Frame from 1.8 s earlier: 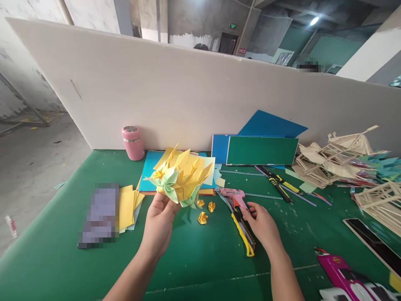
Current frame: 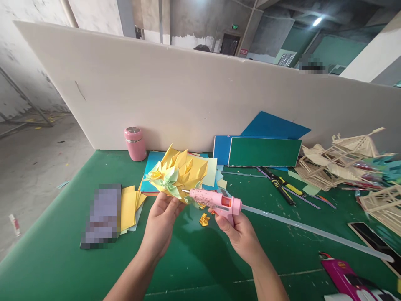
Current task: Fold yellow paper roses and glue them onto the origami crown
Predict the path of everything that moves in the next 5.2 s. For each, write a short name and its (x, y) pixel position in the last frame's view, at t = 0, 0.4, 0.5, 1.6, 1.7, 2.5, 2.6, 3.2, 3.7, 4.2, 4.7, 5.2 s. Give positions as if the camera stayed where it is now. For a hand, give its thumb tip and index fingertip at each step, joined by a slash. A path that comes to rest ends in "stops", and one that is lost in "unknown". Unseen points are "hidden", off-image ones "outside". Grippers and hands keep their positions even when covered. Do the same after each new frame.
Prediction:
pink hot glue gun: (219, 203) (219, 202) (220, 201) (237, 194) (250, 192) (238, 201) (240, 204) stops
small yellow paper rose: (204, 220) (204, 220) (204, 220) (204, 220) (204, 220) (204, 220) (204, 220) (205, 216) (196, 195) (186, 199) stops
left hand: (183, 193)/(180, 183) (182, 194)/(180, 184) (182, 194)/(180, 184) (182, 194)/(180, 182) (181, 193)/(178, 181) (179, 192)/(177, 179) (180, 192)/(177, 180) (182, 194)/(180, 182) (184, 196)/(183, 186) (188, 200)/(185, 187) stops
right hand: (216, 216)/(209, 208) (216, 214)/(210, 205) (217, 215)/(211, 208) (233, 206)/(232, 198) (244, 203)/(243, 195) (242, 202)/(240, 208) (218, 212)/(218, 219) (213, 213)/(211, 221) (204, 198)/(200, 202) (193, 196)/(193, 204) (191, 194)/(191, 199) (192, 193)/(190, 201)

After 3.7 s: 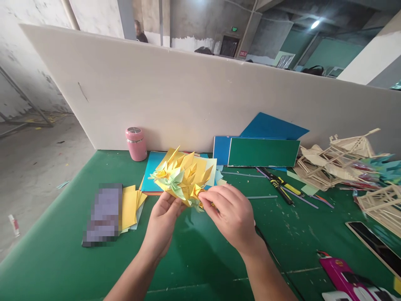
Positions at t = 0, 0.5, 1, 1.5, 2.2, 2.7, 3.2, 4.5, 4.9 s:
yellow and green origami crown: (179, 179) (177, 179) (177, 179) (176, 180) (175, 182) (175, 183) (176, 184) (171, 180) (156, 183)
small yellow paper rose: (197, 192) (187, 196) (186, 196) (185, 193) (184, 195) hidden hidden hidden hidden
left hand: (185, 194)/(184, 184) (189, 198)/(186, 186) (188, 196)/(185, 188) (188, 196)/(184, 187) (187, 196)/(185, 190) (188, 197)/(185, 191) (188, 197)/(185, 191) (183, 195)/(171, 177) (183, 191)/(169, 181)
right hand: (204, 195)/(200, 200) (193, 194)/(193, 202) (192, 192)/(191, 197) (192, 191)/(190, 199) (192, 191)/(193, 203) (194, 191)/(195, 205) (194, 190)/(195, 205) (241, 198)/(242, 198) (241, 207)/(243, 208)

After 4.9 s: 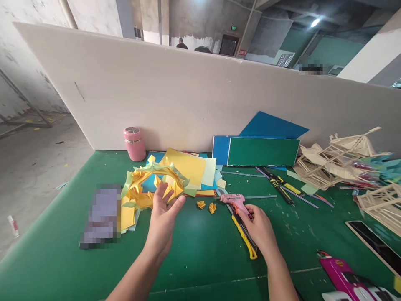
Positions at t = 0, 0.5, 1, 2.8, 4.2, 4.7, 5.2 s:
yellow and green origami crown: (154, 184) (156, 182) (171, 167) (178, 180) (174, 177) (175, 178) (176, 181)
pink hot glue gun: (237, 202) (239, 202) (248, 194) (220, 201) (240, 200) stops
left hand: (181, 192)/(167, 182) (173, 171)/(168, 167) (177, 181)/(169, 163) (184, 195)/(181, 180) (175, 191)/(174, 179) (177, 191)/(176, 181) (179, 193)/(178, 181)
right hand: (240, 208)/(243, 209) (243, 212)/(240, 208) (247, 206)/(248, 202) (215, 210)/(214, 213) (225, 203)/(224, 208) (217, 205)/(216, 208) (219, 202)/(219, 208)

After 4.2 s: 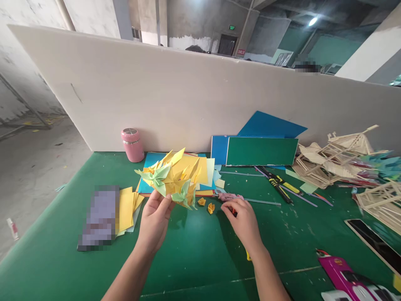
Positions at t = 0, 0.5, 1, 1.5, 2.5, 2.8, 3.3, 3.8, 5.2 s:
yellow and green origami crown: (170, 178) (171, 179) (173, 182) (175, 184) stops
small yellow paper rose: (211, 208) (210, 208) (211, 205) (184, 194) (183, 199) (183, 199) (183, 199) hidden hidden
left hand: (171, 191)/(170, 180) (174, 192)/(172, 182) (176, 194)/(175, 182) (183, 198)/(184, 186) (183, 199)/(183, 189) (183, 199)/(183, 190) (186, 201)/(184, 194) (185, 202)/(183, 192) (169, 192)/(172, 183)
right hand: (222, 203)/(222, 209) (215, 205)/(214, 208) (217, 202)/(216, 208) (191, 192)/(189, 196) (188, 194)/(188, 204) (187, 195)/(187, 204) (185, 195)/(189, 206) (185, 194)/(190, 208) (223, 193)/(226, 196)

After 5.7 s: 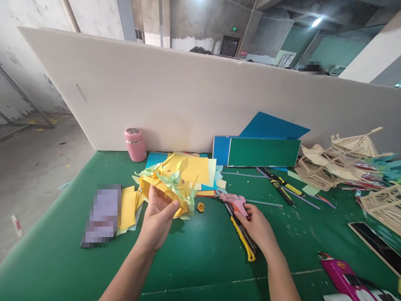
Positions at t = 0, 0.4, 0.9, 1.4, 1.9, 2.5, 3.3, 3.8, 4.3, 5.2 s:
yellow and green origami crown: (167, 186) (171, 179) (171, 178) (173, 180) (175, 180) stops
pink hot glue gun: (237, 202) (241, 199) (235, 196) (223, 198) (224, 196) (223, 196) (245, 193) (245, 201) stops
small yellow paper rose: (200, 207) (200, 207) (200, 207) (200, 207) hidden hidden hidden hidden hidden (209, 192)
left hand: (180, 197)/(166, 172) (176, 193)/(164, 171) (175, 191)/(171, 177) (182, 195)/(177, 180) (184, 195)/(177, 178) (181, 194)/(177, 178) (178, 193)/(176, 182) (176, 193)/(174, 180) (178, 193)/(175, 181) (185, 196)/(182, 186)
right hand: (236, 209)/(240, 208) (241, 208)/(241, 207) (229, 207)/(225, 207) (214, 208)/(211, 213) (216, 205)/(213, 205) (216, 206)/(213, 209) (244, 196)/(246, 202) (246, 200)/(249, 208) (205, 208)/(202, 200) (218, 194)/(215, 198)

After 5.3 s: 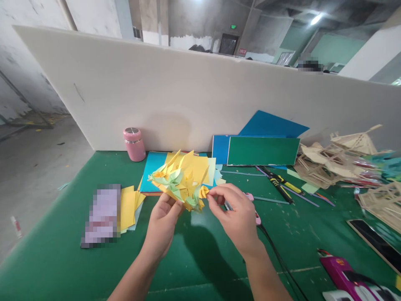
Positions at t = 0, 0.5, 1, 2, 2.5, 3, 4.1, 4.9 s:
small yellow paper rose: (204, 192) (194, 196) (189, 202) (188, 203) (188, 203) (188, 203) hidden hidden
left hand: (187, 196)/(184, 186) (194, 202)/(188, 190) (196, 204)/(187, 196) (188, 202)/(187, 193) (189, 203)/(187, 193) (189, 203)/(187, 193) (188, 202)/(185, 194) (185, 201)/(183, 191)
right hand: (214, 194)/(209, 200) (205, 195)/(199, 204) (196, 200)/(191, 204) (191, 199)/(188, 204) (191, 201)/(187, 204) (192, 200)/(189, 204) (188, 199)/(185, 205) (187, 198)/(185, 205)

